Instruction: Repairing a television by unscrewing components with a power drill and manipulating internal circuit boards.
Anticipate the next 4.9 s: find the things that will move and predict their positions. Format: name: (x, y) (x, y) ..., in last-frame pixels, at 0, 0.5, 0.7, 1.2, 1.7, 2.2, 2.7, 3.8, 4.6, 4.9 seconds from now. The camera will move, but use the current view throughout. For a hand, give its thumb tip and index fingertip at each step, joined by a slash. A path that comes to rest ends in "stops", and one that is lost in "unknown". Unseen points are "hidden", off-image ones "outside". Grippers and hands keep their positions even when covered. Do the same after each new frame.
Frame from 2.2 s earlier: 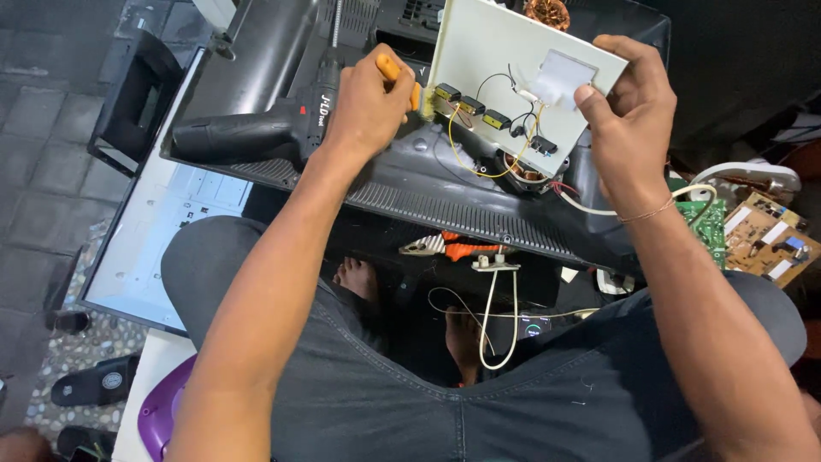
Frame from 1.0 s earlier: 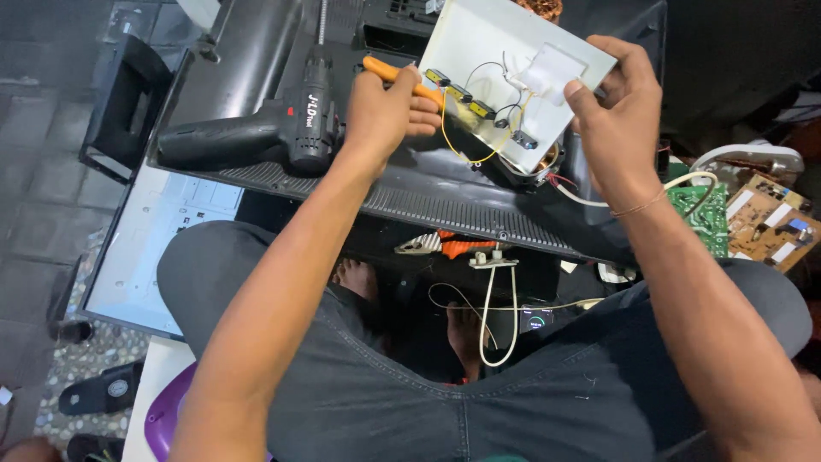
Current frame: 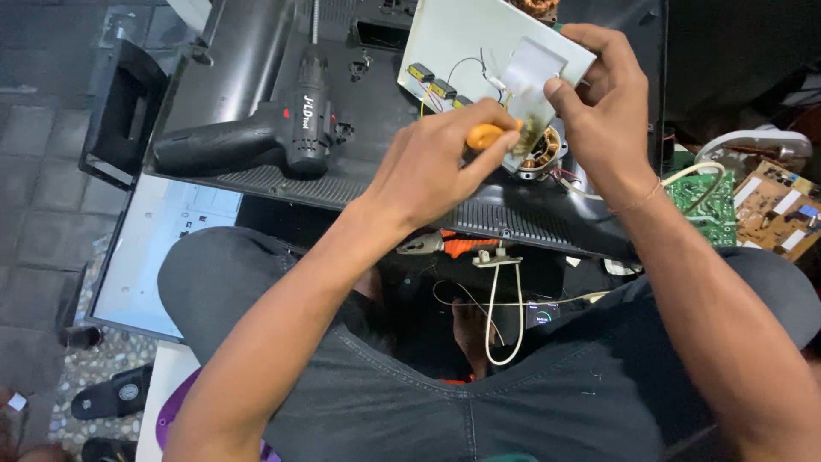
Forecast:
white switch panel with wires: (493, 69) (476, 69) (474, 67) (481, 80) (479, 76) (480, 77) (474, 73) (505, 45) (521, 49) (477, 81)
orange-handled paintbrush: (500, 136) (467, 114) (469, 112) (429, 79) (435, 90) (405, 72) (444, 101) hidden hidden hidden
left hand: (508, 142)/(504, 133) (483, 99)/(459, 115) (496, 109)/(478, 107) (430, 52)/(413, 82) (434, 78)/(429, 90) (400, 59)/(401, 65) (447, 94)/(441, 106) (367, 90)/(345, 70) (406, 63)/(416, 53) (372, 62)/(381, 91)
right hand: (555, 94)/(566, 35) (532, 107)/(537, 53) (531, 106)/(538, 54) (534, 104)/(543, 54) (535, 104)/(541, 55) (539, 103)/(545, 56) (540, 103)/(547, 57) (631, 0)/outside outside (622, 24)/(576, 34)

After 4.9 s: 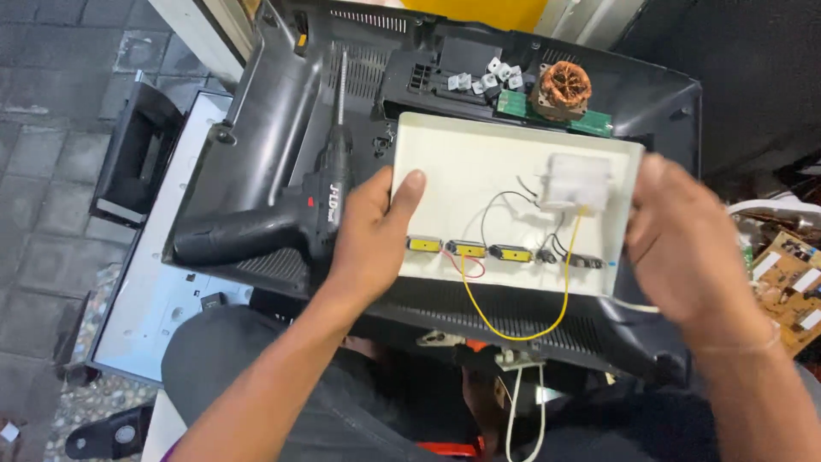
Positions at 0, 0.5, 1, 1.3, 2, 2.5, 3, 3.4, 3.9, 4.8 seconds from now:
white switch panel with wires: (513, 203) (560, 332) (593, 449) outside outside (447, 222) (496, 246) (546, 242) (510, 207) (531, 262)
ring-shaped motor stator with white cable: (549, 252) (549, 252) (549, 252) (549, 252) (549, 252) (549, 252) (549, 252) (549, 252) (581, 266) (675, 259)
left hand: (416, 183)/(421, 200) (454, 326)/(430, 301) outside/(479, 372) outside/(501, 371) (449, 279)/(475, 277) (341, 175)/(368, 150) (389, 179)/(401, 165) (418, 155)/(433, 159) (417, 153)/(429, 155) (435, 215)/(434, 214)
right hand: (652, 169)/(607, 164) (654, 317)/(611, 302) (691, 447)/(682, 412) (720, 429)/(702, 387) (737, 349)/(664, 306) (737, 336)/(730, 317) (670, 373)/(666, 352) (664, 330)/(673, 293) (564, 291)/(588, 232) (725, 219)/(640, 222)

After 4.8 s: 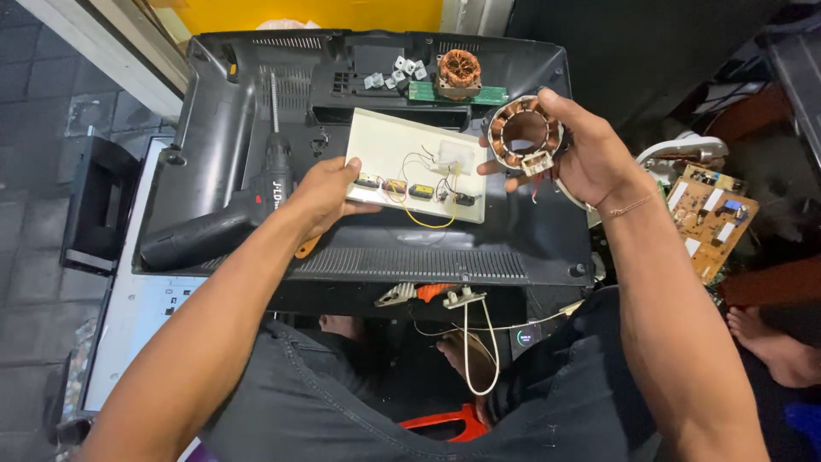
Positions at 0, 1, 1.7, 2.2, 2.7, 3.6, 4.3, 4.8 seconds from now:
ring-shaped motor stator with white cable: (525, 133) (521, 113) (494, 117) (476, 131) (479, 125) (513, 142) (494, 164) (490, 163)
left hand: (353, 159)/(358, 164) (364, 187)/(344, 194) (450, 172)/(449, 172) (468, 173)/(470, 183) (481, 193)/(474, 193) (487, 212)/(475, 211) (509, 235)/(498, 238) (501, 230)/(494, 233)
right hand: (550, 90)/(500, 115) (547, 84)/(500, 96) (523, 93)/(478, 86) (507, 111)/(459, 102) (513, 109)/(466, 92) (570, 99)/(499, 125) (519, 117)/(482, 139) (501, 119)/(470, 140)

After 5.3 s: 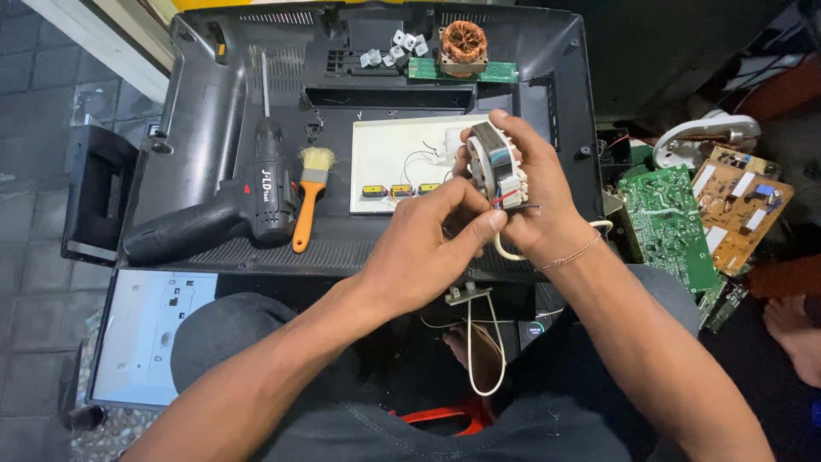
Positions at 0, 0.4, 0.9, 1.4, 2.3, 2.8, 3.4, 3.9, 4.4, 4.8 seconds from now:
ring-shaped motor stator with white cable: (495, 166) (494, 158) (484, 160) (472, 168) (522, 103) (542, 55) (523, 63) (521, 68) (522, 81) (512, 86)
left hand: (493, 224)/(483, 228) (474, 215)/(468, 205) (453, 194)/(438, 171) (463, 198)/(444, 159) (414, 181)/(394, 157) (359, 203)/(334, 201) (350, 218)/(332, 212) (319, 194)/(325, 191) (309, 135)/(317, 130) (312, 130)/(317, 130)
right hand: (500, 117)/(473, 135) (515, 103)/(490, 121) (512, 105)/(507, 107) (504, 126)/(494, 112) (530, 106)/(527, 88) (554, 53)/(564, 22) (534, 55)/(545, 28) (530, 79)/(543, 34) (526, 88)/(527, 61) (522, 96)/(517, 74)

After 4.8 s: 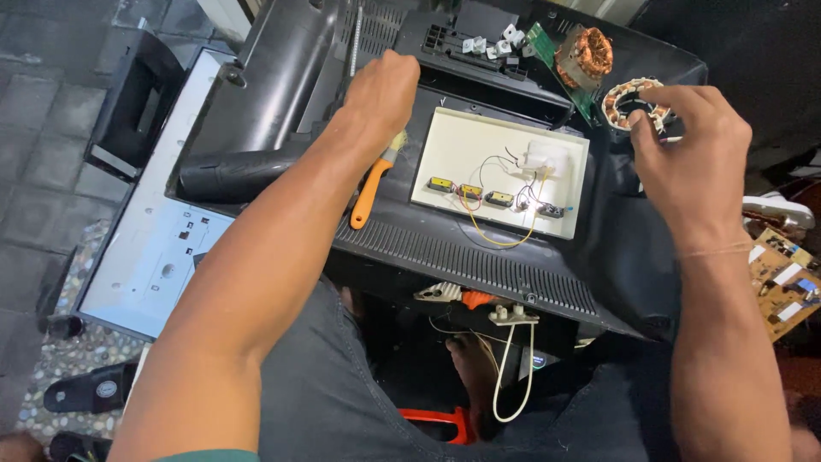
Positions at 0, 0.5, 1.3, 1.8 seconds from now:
orange-handled paintbrush: (377, 176) (377, 176) (385, 128) (410, 113)
left hand: (390, 91)/(394, 92) (378, 77)/(399, 61) (401, 82)/(402, 56) (416, 110)/(414, 91)
right hand: (642, 121)/(647, 96) (610, 140)/(612, 111) (564, 186)/(560, 156) (545, 219)/(555, 157)

